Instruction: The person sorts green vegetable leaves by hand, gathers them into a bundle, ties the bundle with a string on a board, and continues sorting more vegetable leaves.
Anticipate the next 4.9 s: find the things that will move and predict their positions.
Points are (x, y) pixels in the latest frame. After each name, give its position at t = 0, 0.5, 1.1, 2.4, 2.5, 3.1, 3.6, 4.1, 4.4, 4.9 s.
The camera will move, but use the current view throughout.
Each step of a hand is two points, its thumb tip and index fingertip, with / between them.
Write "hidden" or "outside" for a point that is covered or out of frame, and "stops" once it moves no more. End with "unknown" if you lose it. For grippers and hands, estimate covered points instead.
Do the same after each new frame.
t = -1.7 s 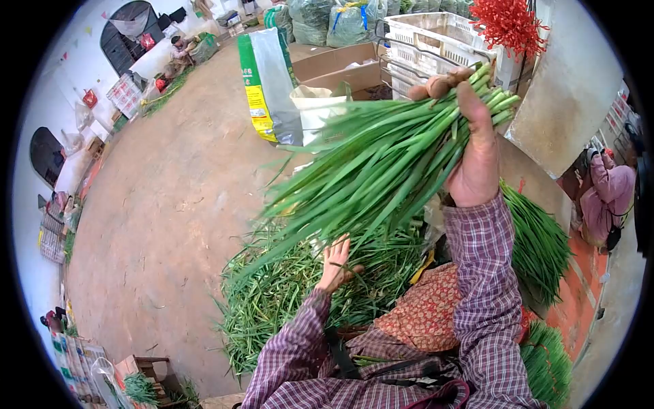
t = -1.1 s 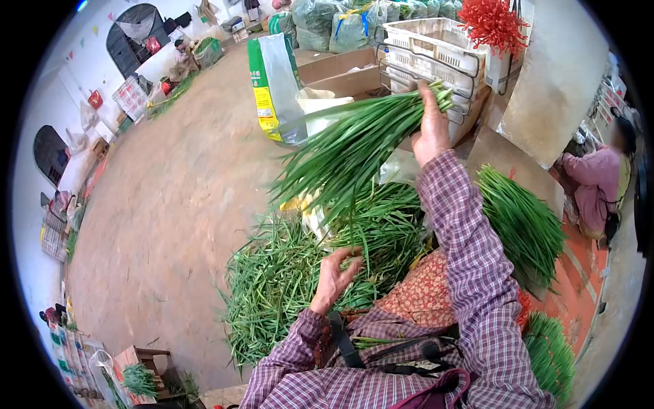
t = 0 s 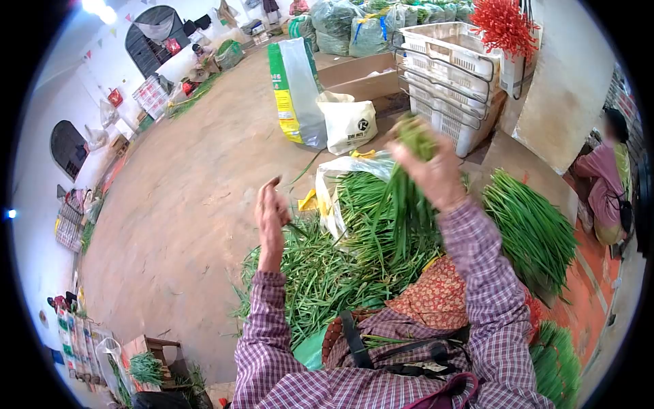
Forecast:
bunch of long green vegetable leaves: (411, 189) (378, 227) (407, 189) (371, 237) (364, 238) (344, 234) (326, 233) (338, 232) stops
left hand: (269, 188)/(278, 180) (344, 170)/(347, 158) (320, 240)/(304, 192) (386, 278)/(383, 262) (374, 280)/(372, 266) (356, 277)/(351, 254) (335, 274)/(330, 253) (347, 274)/(344, 251) (341, 267)/(338, 245) (322, 248)/(318, 216)
right hand: (392, 145)/(398, 139) (350, 194)/(358, 182) (390, 158)/(395, 155) (382, 211)/(387, 197) (383, 207)/(391, 192) (371, 213)/(385, 205) (411, 203)/(419, 202) (373, 206)/(374, 202) (392, 192)/(396, 180) (391, 208)/(398, 195)

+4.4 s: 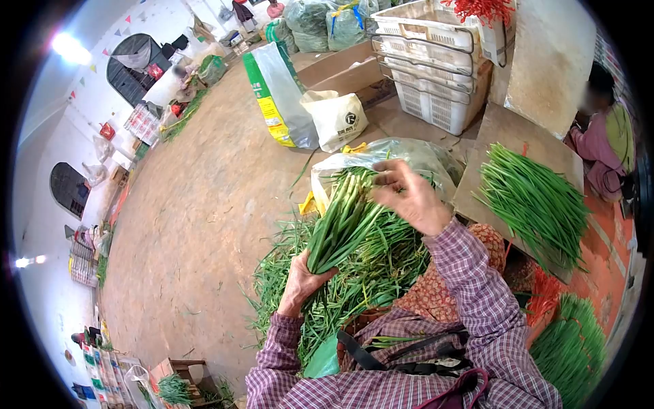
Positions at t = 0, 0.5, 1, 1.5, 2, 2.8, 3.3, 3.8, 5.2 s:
bunch of long green vegetable leaves: (335, 233) (331, 238) (314, 236) (321, 240) (308, 234) (320, 235) (321, 237) (326, 236) (334, 236)
left hand: (338, 271)/(332, 249) (318, 255)/(306, 223) (287, 253)/(292, 221) (297, 245)/(306, 217) (274, 247)/(281, 216) (294, 242)/(294, 211) (301, 243)/(293, 212) (305, 243)/(299, 215) (314, 244)/(313, 214)
right hand: (373, 191)/(379, 175) (379, 206)/(384, 191) (422, 178)/(423, 171) (355, 221)/(360, 211) (406, 194)/(409, 195) (355, 233)/(366, 211) (362, 240)/(369, 222) (365, 235)/(363, 225) (361, 234)/(356, 225)

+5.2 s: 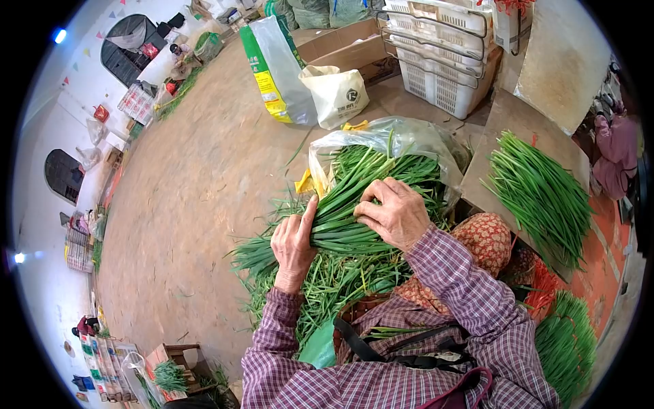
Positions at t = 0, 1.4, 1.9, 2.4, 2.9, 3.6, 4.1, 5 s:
bunch of long green vegetable leaves: (335, 220) (318, 233) (317, 239) (323, 240) (347, 248) (326, 248) (323, 251) (330, 257)
left hand: (313, 228)/(313, 196) (327, 266)/(325, 256) (330, 272)/(329, 273) (338, 276)/(337, 263) (357, 281)/(357, 263) (332, 276)/(335, 283) (334, 285)/(339, 280) (340, 292)/(343, 287)
right hand: (365, 219)/(360, 209) (409, 171)/(411, 157) (391, 188)/(394, 171) (395, 176)/(397, 170) (340, 205)/(344, 181) (400, 193)/(407, 183) (399, 178)/(403, 178) (349, 204)/(354, 201)

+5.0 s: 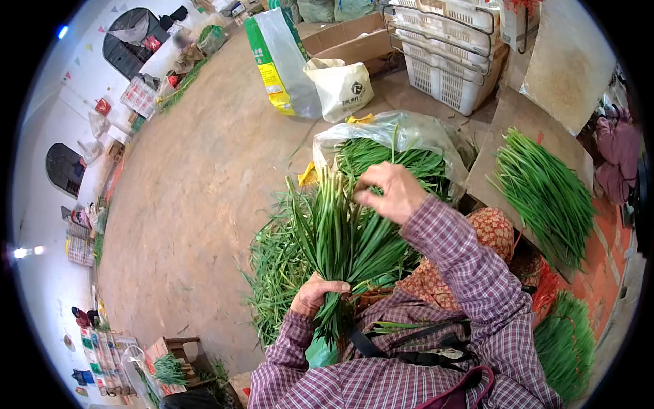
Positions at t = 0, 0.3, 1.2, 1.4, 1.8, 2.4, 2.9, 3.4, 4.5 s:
bunch of long green vegetable leaves: (335, 251) (316, 241) (322, 239) (323, 239) (306, 238) (424, 265) (434, 273) (438, 277) (433, 279)
left hand: (345, 286)/(347, 281) (319, 270)/(328, 272) (324, 266)/(333, 266) (323, 267)/(339, 260) (313, 265)/(326, 260) (453, 305)/(451, 304) (458, 312)/(459, 310) (451, 326)/(458, 305) (413, 229)/(408, 211)
right hand: (356, 197)/(361, 194) (416, 167)/(414, 172) (378, 203)/(384, 192) (369, 201)/(378, 195) (431, 164)/(444, 151) (440, 173)/(385, 164) (417, 208)/(395, 181) (429, 214)/(386, 193) (415, 208)/(414, 192)

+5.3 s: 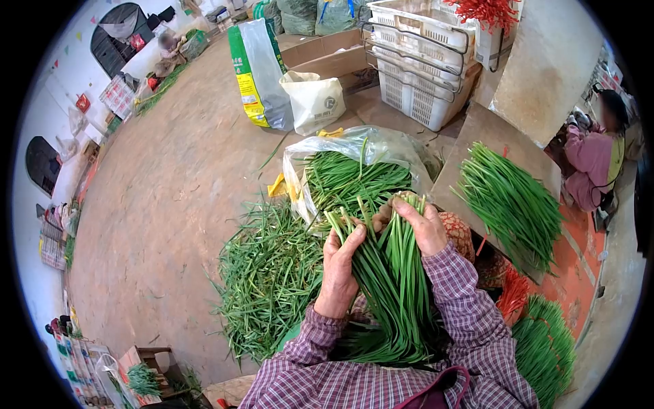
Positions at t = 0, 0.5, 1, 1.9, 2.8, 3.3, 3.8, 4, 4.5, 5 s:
bunch of long green vegetable leaves: (396, 284) (396, 285) (376, 286) (370, 282) (398, 267) (368, 267) (370, 284) (353, 270) (328, 265) (316, 247)
left hand: (360, 230)/(355, 220) (340, 223)/(341, 217) (343, 229)/(342, 219) (336, 245)/(342, 248) (232, 221)/(236, 212) (310, 206)/(326, 191) (329, 227)/(331, 199) (308, 219)/(318, 201) (283, 217)/(284, 203) (276, 203)/(270, 189)
right hand: (396, 202)/(385, 203) (414, 185)/(409, 187) (334, 222)/(336, 206) (324, 225)/(323, 221) (342, 186)/(347, 185) (317, 194)/(316, 188) (300, 211)/(309, 182) (327, 183)/(328, 173) (340, 273)/(350, 259) (344, 246)/(350, 243)

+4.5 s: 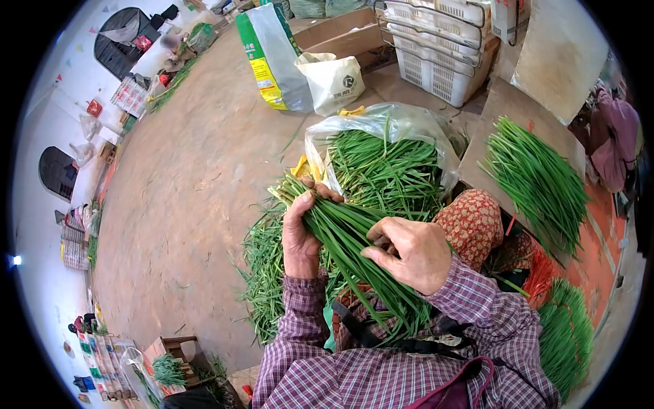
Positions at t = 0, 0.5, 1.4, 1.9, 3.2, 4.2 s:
bunch of long green vegetable leaves: (358, 245) (345, 227) (347, 185) (426, 230) (430, 237) (421, 238)
single long green leaf: hidden hidden hidden hidden (460, 285) (399, 309)
left hand: (309, 196)/(309, 182) (300, 181)/(293, 167) (406, 202)/(401, 194) (490, 307)/(491, 302) (487, 314)/(492, 304) (481, 318)/(490, 309)
right hand: (370, 253)/(380, 238) (375, 224)/(380, 221) (407, 220)/(400, 169) (485, 213)/(482, 201) (470, 260)/(463, 256) (419, 216)/(427, 213)

